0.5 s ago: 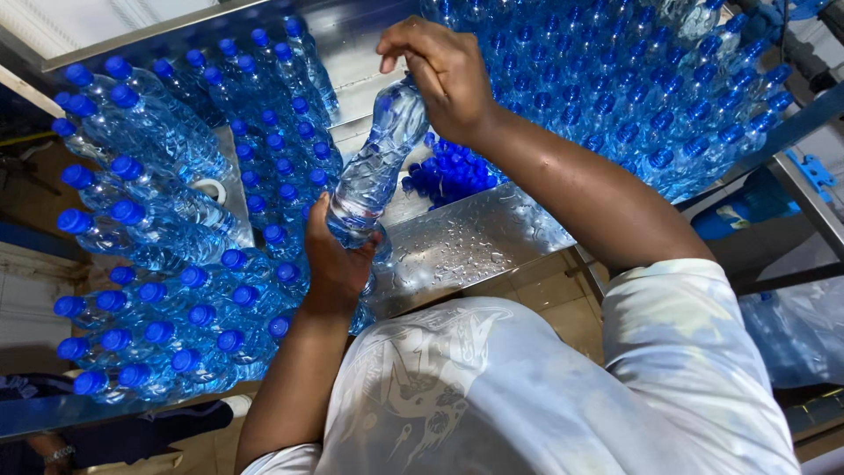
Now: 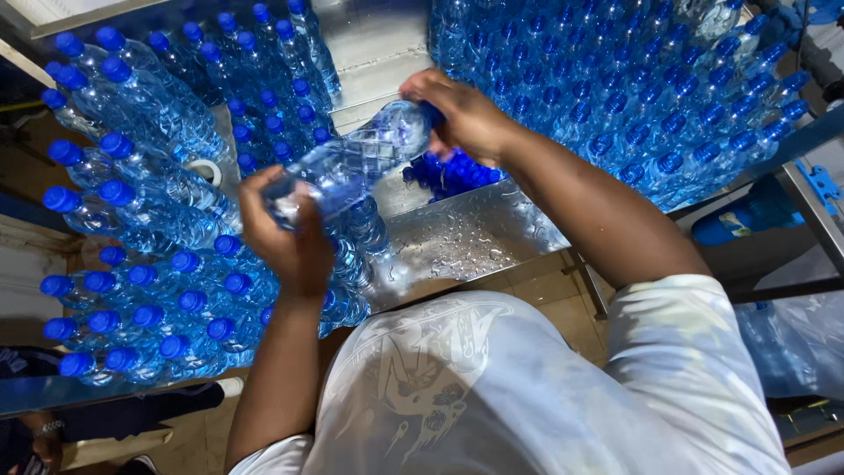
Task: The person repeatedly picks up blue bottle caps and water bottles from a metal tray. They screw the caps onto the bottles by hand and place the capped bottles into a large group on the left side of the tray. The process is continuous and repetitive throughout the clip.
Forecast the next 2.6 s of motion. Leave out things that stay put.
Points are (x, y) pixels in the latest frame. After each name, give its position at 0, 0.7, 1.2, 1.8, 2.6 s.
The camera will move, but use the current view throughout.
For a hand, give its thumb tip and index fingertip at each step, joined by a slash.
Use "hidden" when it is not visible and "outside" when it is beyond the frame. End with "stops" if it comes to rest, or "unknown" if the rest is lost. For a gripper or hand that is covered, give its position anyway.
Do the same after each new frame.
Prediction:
clear water bottle with blue cap: (353, 164) (403, 186) (408, 192) (448, 225) (380, 256)
left hand: (295, 193)/(284, 182) (325, 176)/(335, 187) (339, 176)/(346, 186) (431, 270)/(418, 233) (375, 282)/(366, 231)
right hand: (418, 87)/(409, 101) (472, 170)/(466, 141) (482, 187)/(488, 157) (493, 169)/(499, 196) (364, 263)/(363, 236)

